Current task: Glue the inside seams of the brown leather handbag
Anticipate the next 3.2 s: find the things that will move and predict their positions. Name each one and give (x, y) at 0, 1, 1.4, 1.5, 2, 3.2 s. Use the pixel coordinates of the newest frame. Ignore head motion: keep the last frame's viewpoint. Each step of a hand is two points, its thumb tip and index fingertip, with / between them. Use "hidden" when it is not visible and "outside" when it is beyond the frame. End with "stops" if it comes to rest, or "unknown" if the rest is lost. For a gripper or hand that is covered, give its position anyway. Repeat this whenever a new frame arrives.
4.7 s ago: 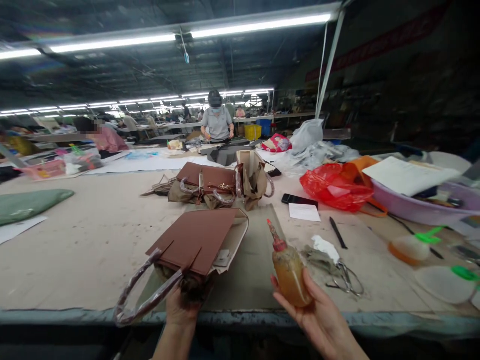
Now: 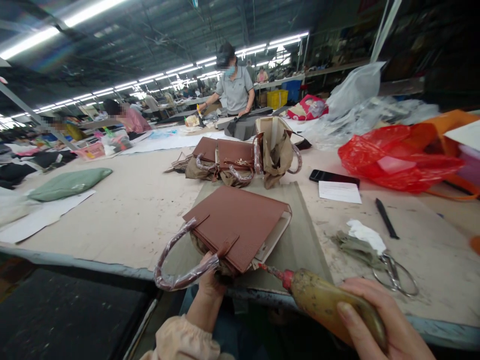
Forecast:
amber glue bottle with red nozzle: (330, 306) (324, 300) (323, 299) (325, 301) (320, 294) (320, 290)
left hand: (224, 245)/(216, 234) (229, 246)/(221, 236) (228, 246)/(222, 242) (226, 246)/(220, 239) (230, 246)/(223, 242) (230, 245)/(225, 242)
right hand: (343, 307)/(340, 291) (337, 304)/(333, 293) (336, 304)/(332, 292) (339, 305)/(335, 293) (333, 294)/(330, 285) (333, 283)/(329, 279)

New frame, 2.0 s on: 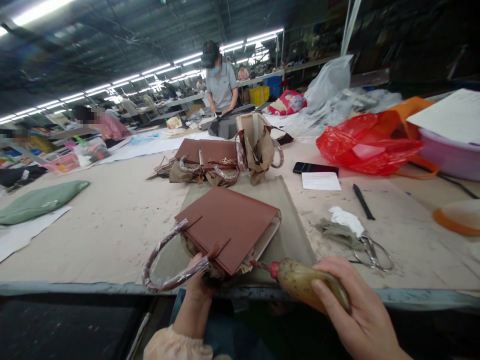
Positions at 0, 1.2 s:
right hand: (316, 281)/(313, 272) (316, 270)/(314, 267)

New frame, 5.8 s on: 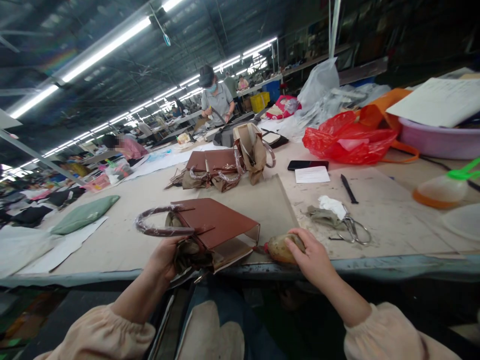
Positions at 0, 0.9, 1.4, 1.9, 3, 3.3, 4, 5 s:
brown leather handbag: (211, 230) (206, 244) (201, 247) (204, 237) (237, 219) (240, 219) (238, 218) (243, 214)
amber glue bottle with red nozzle: (283, 249) (278, 253) (271, 252) (272, 254) (276, 261) (271, 268) (281, 257) (288, 248)
left hand: (195, 237)/(201, 228) (193, 262)/(191, 258) (187, 264)/(185, 258) (188, 239)/(195, 235) (229, 197)/(231, 194) (232, 194)/(232, 191) (229, 197)/(231, 192) (237, 186)/(233, 185)
right hand: (287, 239)/(287, 236) (281, 242)/(281, 241) (276, 251)/(273, 245) (277, 248)/(275, 244) (281, 267)/(276, 264) (279, 278)/(270, 272) (287, 262)/(282, 256) (293, 256)/(288, 250)

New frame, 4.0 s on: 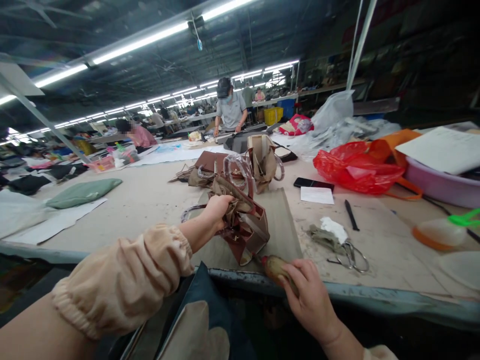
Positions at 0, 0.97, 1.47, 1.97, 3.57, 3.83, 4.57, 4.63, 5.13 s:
amber glue bottle with red nozzle: (279, 270) (287, 262) (288, 260) (286, 259) (294, 252) (298, 251) (292, 253) (292, 255) (293, 246)
left hand: (237, 201)/(240, 197) (246, 193)/(243, 191) (249, 191)/(243, 190) unknown
right hand: (284, 276)/(281, 269) (291, 272)/(287, 264) (292, 266)/(291, 258) (291, 269)/(287, 261) (301, 255)/(302, 247) (307, 254)/(307, 247) (297, 254)/(297, 247) stops

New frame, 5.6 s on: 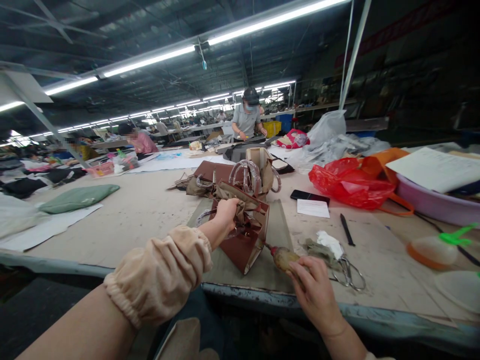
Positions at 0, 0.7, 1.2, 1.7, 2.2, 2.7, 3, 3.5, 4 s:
amber glue bottle with red nozzle: (288, 262) (296, 247) (297, 244) (299, 239) (302, 241) stops
right hand: (293, 271)/(288, 264) (301, 257)/(300, 251) (302, 254)/(301, 246) (303, 247)/(305, 239) (307, 248)/(309, 239) (312, 241)/(315, 235) (311, 243)/(313, 237) (310, 244)/(313, 237) (307, 245)/(310, 238)

